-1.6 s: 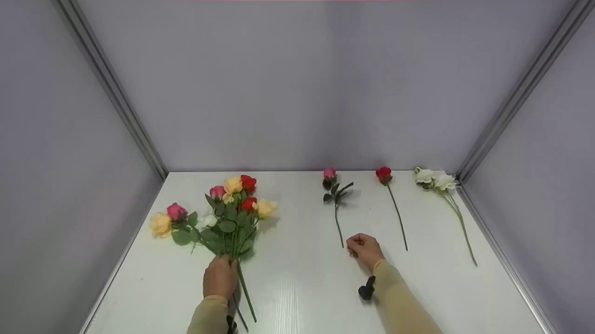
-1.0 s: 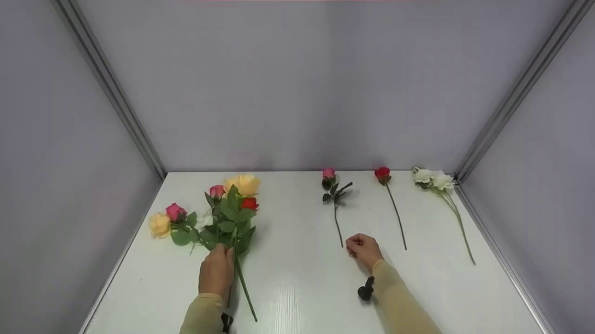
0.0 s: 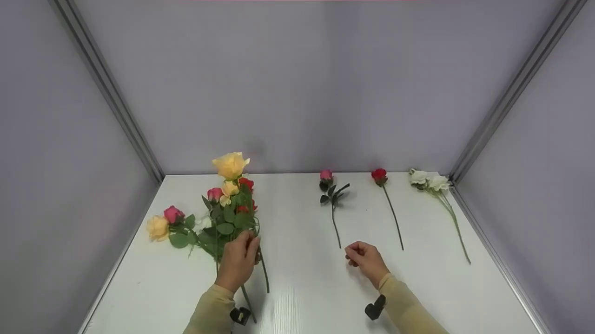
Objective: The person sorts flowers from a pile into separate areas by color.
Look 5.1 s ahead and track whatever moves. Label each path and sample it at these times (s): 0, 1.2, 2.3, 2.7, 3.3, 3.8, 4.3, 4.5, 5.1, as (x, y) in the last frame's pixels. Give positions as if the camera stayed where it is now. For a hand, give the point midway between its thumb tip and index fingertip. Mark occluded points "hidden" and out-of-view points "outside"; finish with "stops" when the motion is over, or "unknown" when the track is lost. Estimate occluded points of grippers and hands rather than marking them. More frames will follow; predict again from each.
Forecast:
yellow rose with broad leaves: (243, 213) (294, 212) (303, 219) (299, 220) (305, 209) (303, 195) (293, 195) (289, 196) (286, 199)
left hand: (258, 241) (308, 250) (314, 258) (310, 257) (253, 246) (221, 258) (225, 262) stops
right hand: (344, 251) (320, 284) (313, 280) (312, 280) (313, 262) (308, 234) (295, 222) (292, 221) (287, 228)

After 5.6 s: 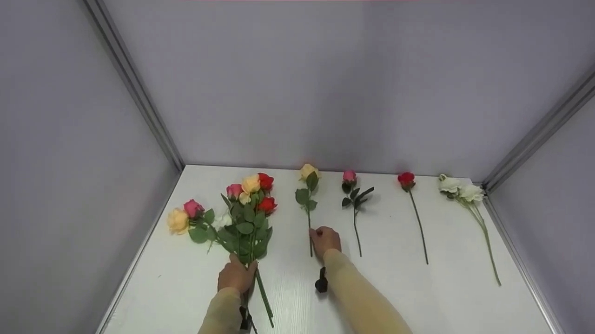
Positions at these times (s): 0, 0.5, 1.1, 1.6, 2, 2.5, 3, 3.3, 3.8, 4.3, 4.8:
long-stemmed pink rose: (236, 230) (236, 230) (236, 230) (244, 236) (248, 238) (251, 240) (252, 238) (253, 238) (255, 231) (309, 211) (353, 192)
left hand: (242, 261) (240, 265) (240, 266) (253, 264) (259, 264) (269, 264) (281, 268) (284, 268) (288, 272) (256, 265) (241, 265)
right hand: (310, 233) (324, 253) (323, 269) (297, 292) (289, 302) (288, 310) (297, 314) (301, 312) (307, 310) (336, 287) (362, 260)

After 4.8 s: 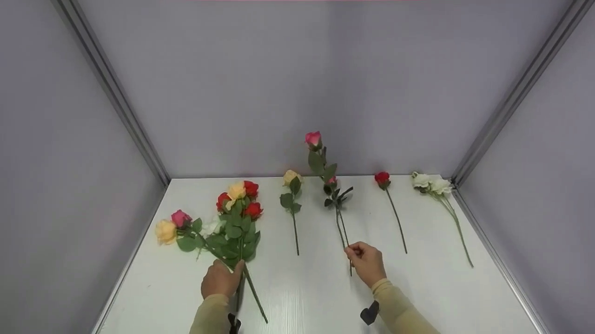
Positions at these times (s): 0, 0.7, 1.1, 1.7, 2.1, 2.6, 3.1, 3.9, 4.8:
long-stemmed pink rose: (332, 189) (344, 193) (342, 203) (346, 211) (343, 213) stops

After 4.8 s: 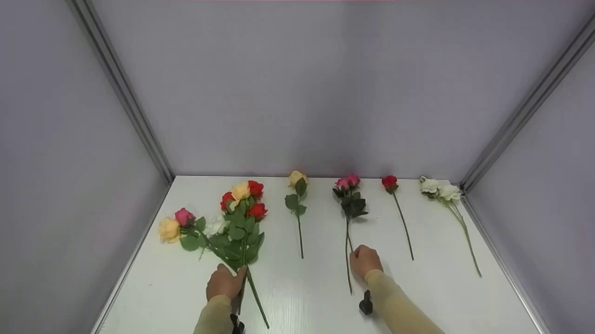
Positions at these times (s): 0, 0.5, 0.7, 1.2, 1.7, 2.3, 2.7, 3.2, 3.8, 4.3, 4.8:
long-stemmed pink rose: (348, 220) (344, 217) (345, 218) (337, 216) stops
short pink rose with dark leaves: (347, 211) (339, 210) (333, 210) (330, 208) (342, 209) (346, 212) stops
yellow rose with small bud: (241, 223) (241, 223) (241, 223) (241, 223) (241, 223) (241, 223) (241, 223) (241, 223) (241, 223) (241, 224) (235, 212)
left hand: (234, 271) (234, 271) (234, 271) (235, 272) (235, 272) (234, 272) (234, 272) (233, 273) (237, 276) (237, 276) (246, 261)
right hand: (352, 255) (345, 254) (344, 253) (349, 247) (346, 250) (344, 253) (345, 255) (345, 255) (326, 274) (325, 282) (321, 283)

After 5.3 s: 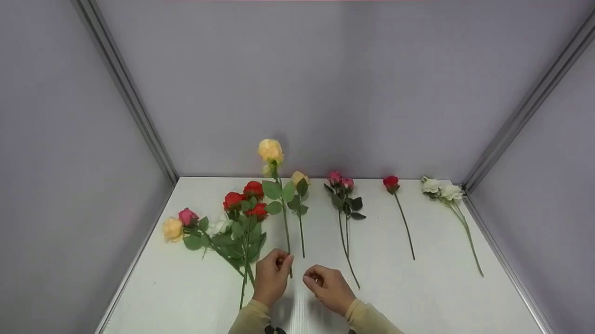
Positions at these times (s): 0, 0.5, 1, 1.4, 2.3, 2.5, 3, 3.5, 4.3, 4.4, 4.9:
yellow rose with small bud: (282, 197) (300, 200) (295, 207) (305, 212) (300, 220) stops
left hand: (290, 258) (306, 261) (265, 259) (245, 266) (245, 268) (244, 268) (245, 270) (246, 270) (238, 270) (239, 274) (241, 288)
right hand: (302, 278) (303, 279) (313, 267) (312, 264) (309, 274) (306, 270) (303, 250) (303, 251) (301, 253) (299, 257) (291, 279)

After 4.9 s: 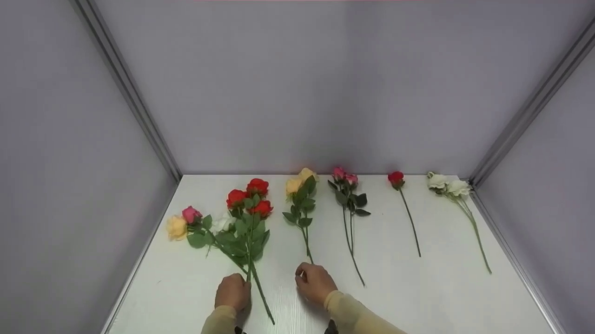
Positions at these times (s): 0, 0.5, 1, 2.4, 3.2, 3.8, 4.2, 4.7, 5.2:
large red rose: (252, 224) (252, 223) (253, 225) (266, 209) (320, 198) (391, 186) (406, 203) (407, 214) (404, 218)
left hand: (245, 286) (248, 279) (255, 283) (269, 263) (319, 283) (253, 275) (245, 274) stops
right hand: (295, 277) (291, 286) (270, 297) (278, 267) (323, 266) (391, 246) (416, 255) (418, 262) (421, 265)

